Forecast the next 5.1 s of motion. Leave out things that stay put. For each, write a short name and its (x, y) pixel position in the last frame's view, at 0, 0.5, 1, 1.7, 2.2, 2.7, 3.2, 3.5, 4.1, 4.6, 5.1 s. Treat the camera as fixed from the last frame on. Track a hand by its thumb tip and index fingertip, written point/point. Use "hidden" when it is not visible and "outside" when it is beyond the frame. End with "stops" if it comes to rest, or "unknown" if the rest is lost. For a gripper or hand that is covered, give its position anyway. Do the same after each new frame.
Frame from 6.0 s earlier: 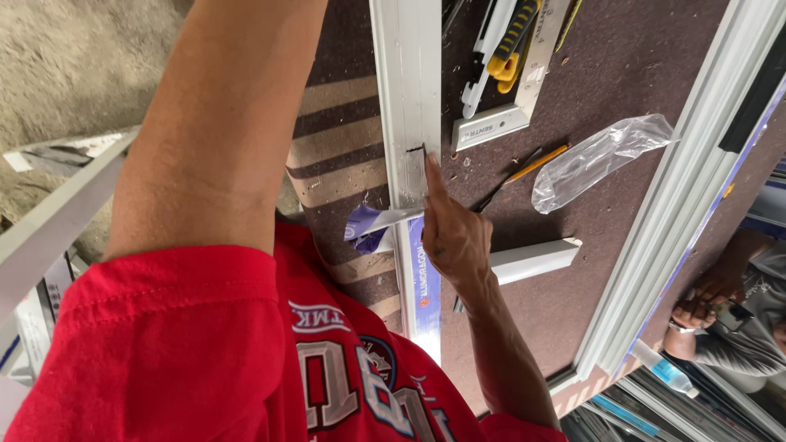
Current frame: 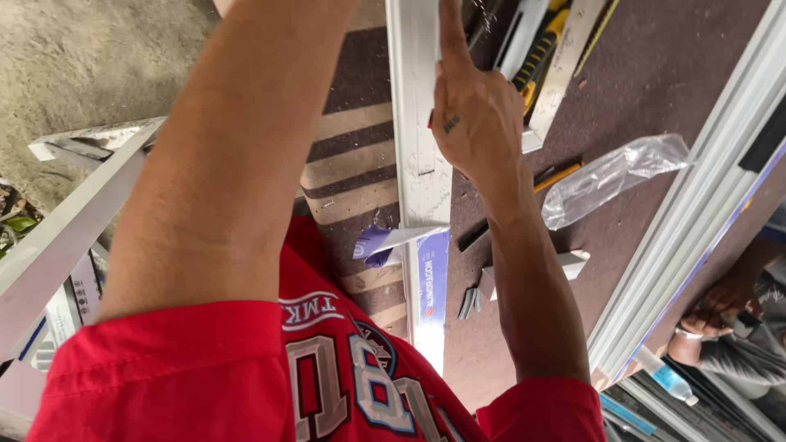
red-handled hacksaw blade: (434, 119) (437, 181) (508, 200) (507, 190) stops
yellow and black pliers: (536, 61) (536, 61) (536, 61) (540, 116) (539, 87) (320, 20) (426, 171) (391, 212) (409, 231) (410, 215) (413, 216)
black and yellow flathead screwdriver: hidden hidden hidden hidden (625, 158) (605, 136) (561, 268) (509, 289) (539, 273) (505, 255) (485, 237)
right hand: (445, 68)/(465, 5) (442, 224)/(455, 186) (530, 223)/(570, 204) (548, 157)/(556, 155) (523, 248)/(532, 224) (530, 135)/(567, 121) (479, 254)/(484, 229) (417, 266)/(441, 258) (490, 258)/(503, 248) (477, 264)/(479, 236) (453, 246)/(463, 229)

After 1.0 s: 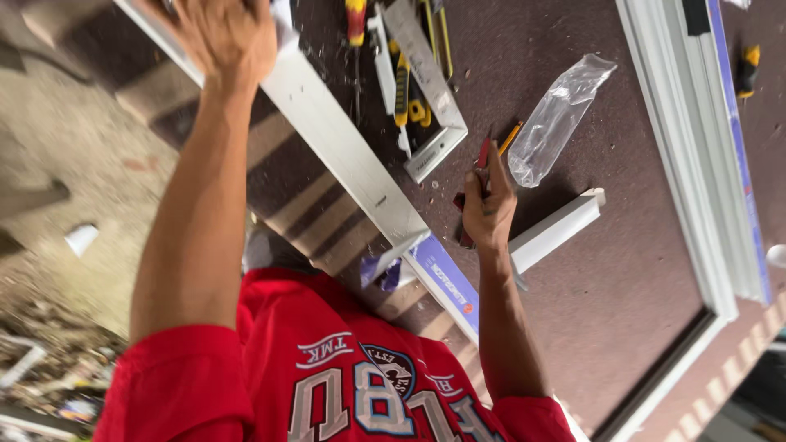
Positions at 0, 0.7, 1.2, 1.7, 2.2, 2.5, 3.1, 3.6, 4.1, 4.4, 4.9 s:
yellow and black pliers: (409, 92) (432, 88) (370, 66) (210, 98) (348, 167) (331, 208) (371, 223) (372, 212) stops
black and yellow flathead screwdriver: hidden hidden (450, 79) (433, 72) (444, 183) (427, 222) (440, 197) (406, 195) (397, 192) (399, 197) (398, 199)
right hand: (476, 175)/(499, 143) (433, 112)/(446, 108) (377, 173)/(380, 155) (404, 103)/(432, 80) (399, 206)/(406, 189) (367, 240)/(388, 228) (426, 211)/(432, 198) (414, 219)/(412, 198) (399, 216)/(405, 201) (396, 220)/(409, 217) (396, 213)/(405, 216)

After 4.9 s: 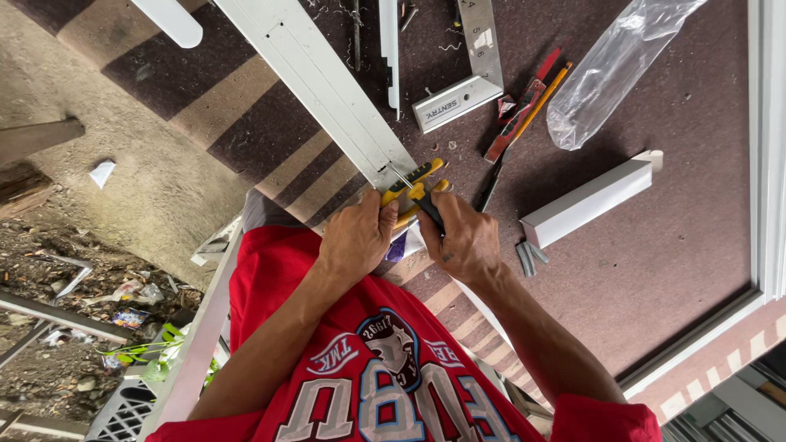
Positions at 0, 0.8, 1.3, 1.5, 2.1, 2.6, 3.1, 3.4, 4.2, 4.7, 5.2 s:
black and yellow flathead screwdriver: (424, 200) (414, 205) (407, 199) (408, 198) (412, 204) (412, 204) (409, 207) (404, 206) stops
right hand: (425, 206)/(435, 208) (416, 223)/(428, 212) (414, 224)/(427, 215) (419, 217)/(432, 212) (418, 224)/(426, 214) (418, 216)/(424, 209) (415, 217)/(424, 209) (416, 223)/(426, 204) (418, 217)/(425, 203) (418, 212)/(428, 198) (416, 210)/(424, 197)

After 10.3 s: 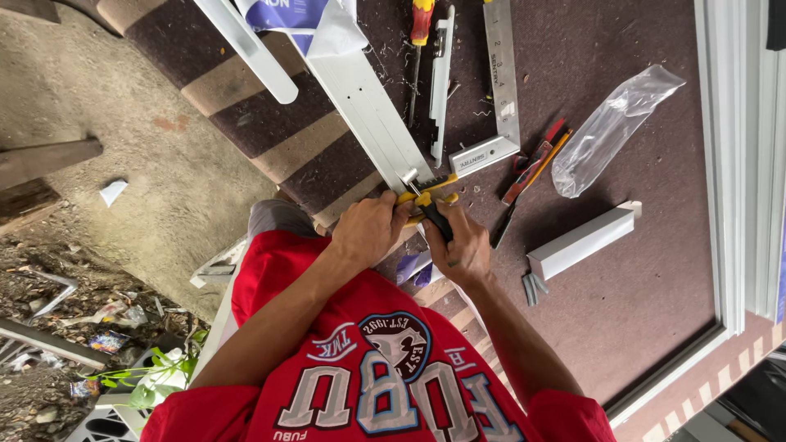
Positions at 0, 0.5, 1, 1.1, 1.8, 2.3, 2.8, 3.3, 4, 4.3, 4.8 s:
yellow and black pliers: (414, 203) (412, 202) (409, 200) (406, 199) (406, 194) (403, 193) (402, 192) (402, 188) (401, 185) stops
black and yellow flathead screwdriver: (430, 209) (426, 210) (422, 205) (420, 204) (422, 196) (419, 197) (417, 196) (417, 192) (417, 190) stops
left hand: (408, 205)/(390, 214) (407, 204)/(389, 214) (403, 201)/(387, 212) (401, 200)/(385, 212) (402, 192)/(385, 203) (399, 191)/(384, 202) (396, 190)/(381, 199) (396, 188)/(381, 195) (395, 184)/(378, 194) stops
right hand: (430, 216)/(437, 206) (431, 214)/(436, 206) (425, 213)/(432, 205) (424, 213)/(431, 206) (422, 208)/(436, 196) (420, 204)/(431, 196) (420, 203)/(428, 197) (418, 199)/(428, 192) (418, 201)/(428, 189) (418, 196)/(430, 188) (417, 198)/(431, 183)

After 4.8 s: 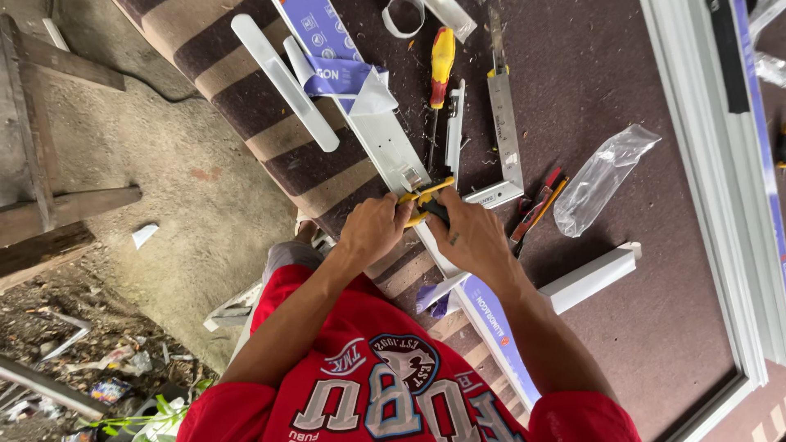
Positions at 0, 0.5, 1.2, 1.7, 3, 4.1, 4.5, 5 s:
yellow and black pliers: (414, 205) (411, 203) (411, 201) (412, 198) (408, 194) stops
black and yellow flathead screwdriver: (432, 206) (427, 207) (426, 205) (427, 203) (423, 198) (423, 195) (421, 193) (448, 199)
left hand: (411, 201)/(395, 214) (408, 199)/(390, 212) (407, 199)/(391, 209) (406, 198)/(389, 206) (402, 192)/(386, 205) (400, 189)/(382, 201) stops
right hand: (431, 219)/(445, 206) (428, 216)/(439, 208) (426, 213)/(435, 203) (429, 212)/(438, 202) (425, 205)/(433, 199) (422, 204)/(434, 196) (420, 204)/(432, 191) (446, 207)/(460, 193)

